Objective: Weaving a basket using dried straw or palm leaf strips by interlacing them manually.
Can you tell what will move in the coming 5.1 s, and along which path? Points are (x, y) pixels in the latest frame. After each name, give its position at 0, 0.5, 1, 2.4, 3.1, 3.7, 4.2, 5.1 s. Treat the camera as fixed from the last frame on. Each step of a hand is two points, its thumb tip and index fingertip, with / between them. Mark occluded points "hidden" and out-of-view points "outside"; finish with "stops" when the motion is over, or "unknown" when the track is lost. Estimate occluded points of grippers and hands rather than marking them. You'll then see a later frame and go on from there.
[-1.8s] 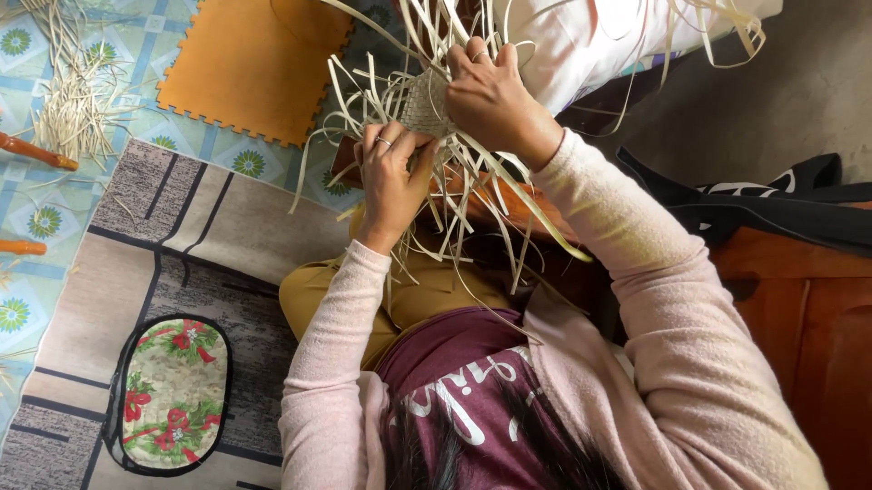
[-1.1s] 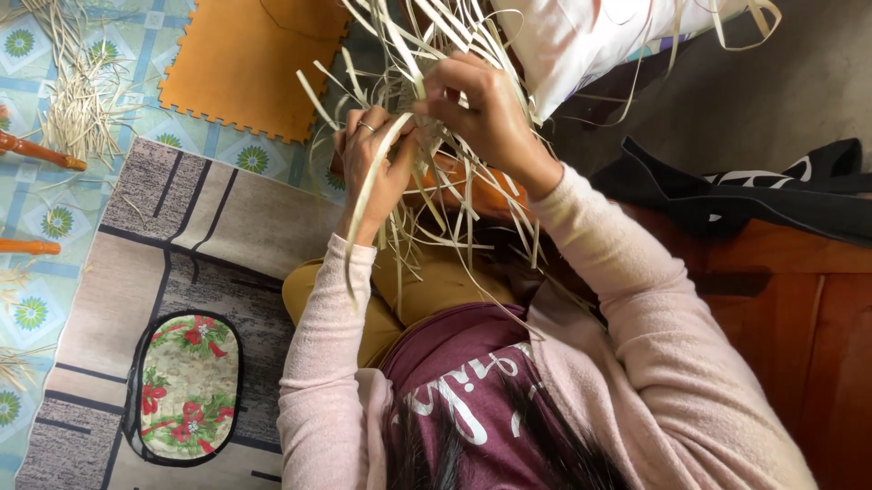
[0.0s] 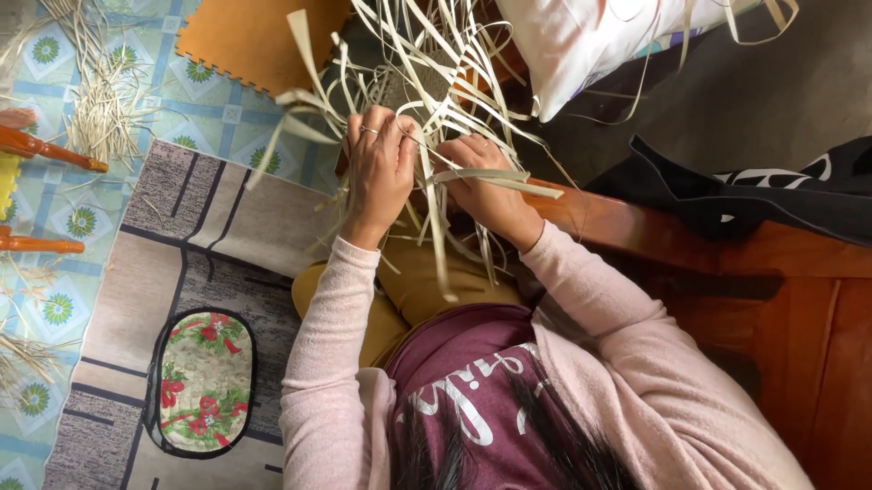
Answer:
left hand: (413, 134)/(411, 136) (440, 145)/(430, 150) (444, 148)/(441, 148) (424, 130)/(426, 141) (440, 143)/(434, 150) (451, 152)/(446, 148) (427, 141)/(435, 137) (426, 137)/(432, 131)
right hand: (432, 166)/(437, 158) (434, 123)/(431, 141) (462, 110)/(450, 113) (430, 150)/(456, 153) (453, 155)/(456, 161) (454, 116)/(465, 132) (444, 105)/(455, 87) (414, 115)/(439, 116)

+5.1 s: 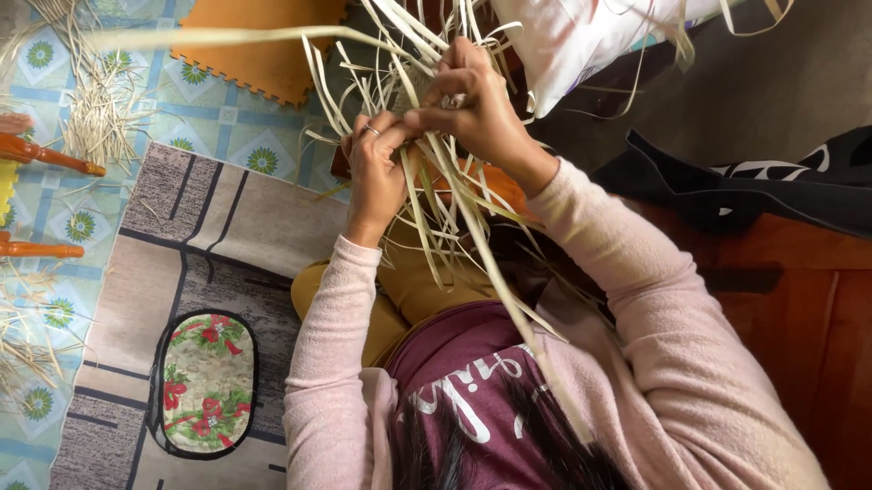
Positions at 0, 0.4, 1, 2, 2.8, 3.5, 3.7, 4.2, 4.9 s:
left hand: (420, 138)/(426, 132) (425, 137)/(428, 140) (416, 141)/(415, 147) (409, 164)/(413, 156) (413, 148)/(422, 146) (431, 152)/(436, 142) (429, 159)/(433, 148) (436, 158)/(437, 150) (409, 168)/(436, 154)
right hand: (407, 116)/(432, 117) (425, 160)/(439, 156) (426, 141)/(425, 127) (434, 97)/(459, 117) (435, 92)/(458, 108) (447, 87)/(468, 103) (442, 96)/(444, 98) (408, 104)/(405, 110) (431, 108)/(425, 106)

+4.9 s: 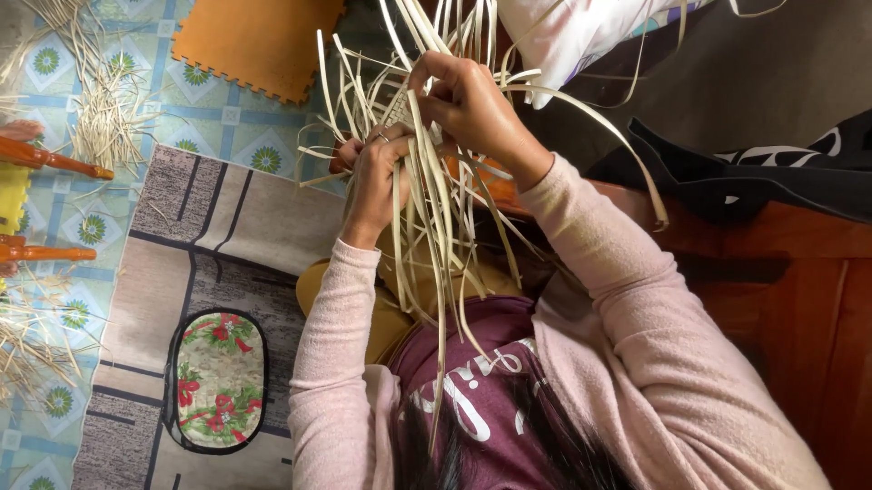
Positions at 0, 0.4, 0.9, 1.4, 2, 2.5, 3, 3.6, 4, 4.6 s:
partly woven palm-leaf basket: (407, 116) (414, 112) (432, 110) (437, 115) (436, 114) (427, 126) (423, 130) (416, 128) (413, 124) (409, 134)
left hand: (405, 165)/(431, 149) (404, 151)/(437, 150) (424, 131)/(419, 149) (444, 145)/(441, 141) (431, 129)/(414, 158) (436, 154)/(444, 155) (442, 158)/(445, 157) (435, 158)/(441, 143) (420, 148)/(412, 164) (416, 149)/(410, 153)
right hand: (423, 103)/(416, 102) (434, 99)/(423, 111) (431, 165)/(421, 172) (454, 162)/(464, 151) (456, 157)/(465, 159) (422, 129)/(424, 138) (475, 117)/(467, 136) (407, 134)/(417, 133) (439, 154)/(419, 148) (409, 187)/(411, 183)

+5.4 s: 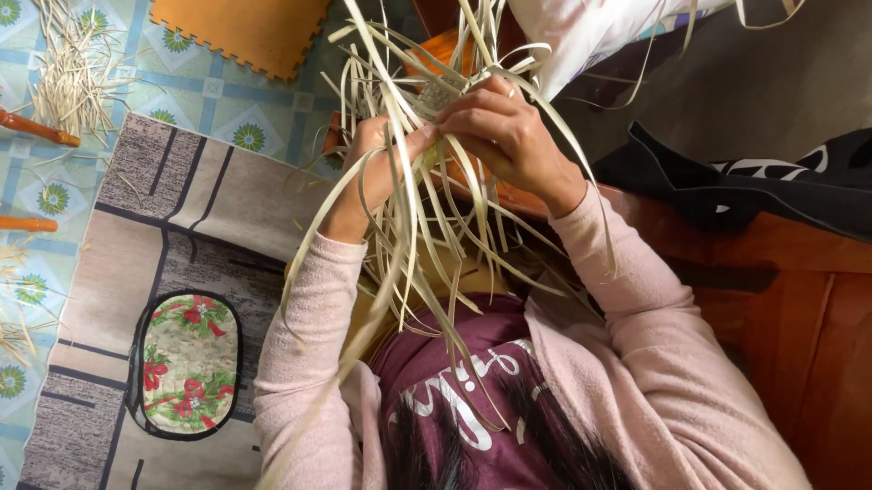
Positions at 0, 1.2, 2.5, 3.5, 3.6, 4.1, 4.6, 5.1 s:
partly woven palm-leaf basket: (431, 109) (443, 109) (437, 101) (435, 90) (435, 90) (420, 93) stops
left hand: (436, 128)/(439, 130) (442, 127)/(440, 133) (437, 121)/(422, 128) (455, 89)/(415, 117) (444, 87)/(404, 107) (415, 57)/(406, 100) (416, 100)/(414, 124) (405, 90)/(410, 108)
right hand: (449, 135)/(440, 131) (431, 99)/(434, 110) (456, 117)/(457, 127) (435, 89)/(491, 105) (435, 96)/(472, 101) (428, 91)/(433, 90) (421, 136)/(428, 116) (451, 103)/(424, 77)

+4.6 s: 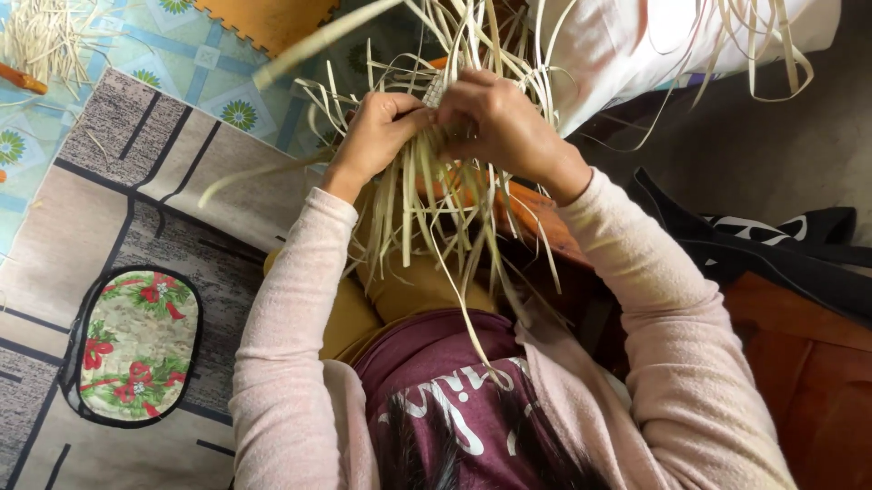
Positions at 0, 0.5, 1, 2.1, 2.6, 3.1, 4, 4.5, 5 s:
left hand: (439, 112)/(433, 136) (430, 101)/(431, 120) (422, 99)/(419, 124) (432, 108)/(434, 121) (430, 110)/(432, 120) (434, 105)/(430, 126) stops
right hand: (440, 150)/(451, 132) (474, 122)/(454, 93) (453, 96)/(453, 93) (465, 102)/(465, 96) (459, 95)/(464, 91) (446, 112)/(453, 104) (449, 111)/(452, 101) (440, 117)/(450, 110) (447, 113)/(462, 112)

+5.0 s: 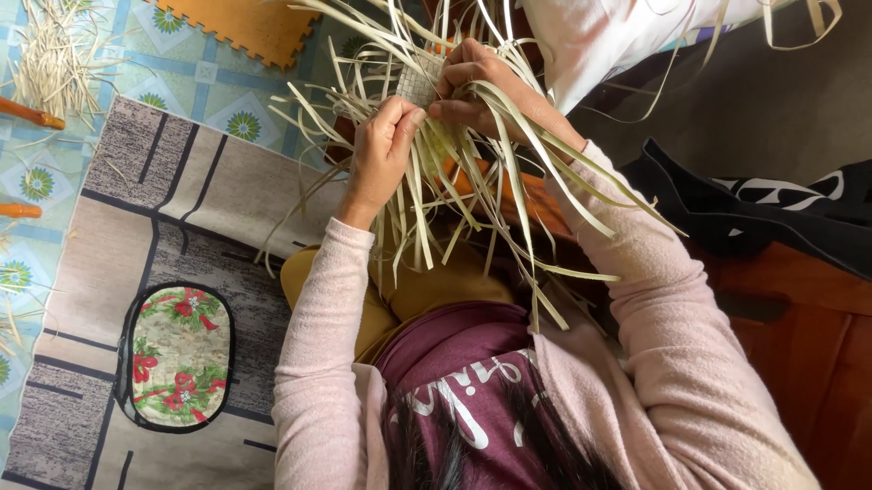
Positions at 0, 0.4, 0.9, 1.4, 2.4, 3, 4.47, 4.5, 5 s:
partly woven palm-leaf basket: (422, 101) (419, 105) (421, 108) (419, 112) (410, 112) (412, 112) (439, 127) stops
left hand: (419, 112)/(416, 131) (418, 123)/(408, 127) (424, 118)/(416, 135) (418, 116)/(414, 104) (384, 94)/(379, 116) (402, 109)/(405, 120) (422, 121)/(425, 136) (423, 121)/(427, 136) (455, 146)/(450, 145)
right hand: (429, 114)/(446, 110) (422, 119)/(433, 124) (425, 129)/(439, 122) (424, 133)/(428, 123) (439, 108)/(435, 48) (370, 50)/(389, 37) (467, 159)/(458, 148) (462, 167)/(454, 159) (465, 142)/(471, 125)

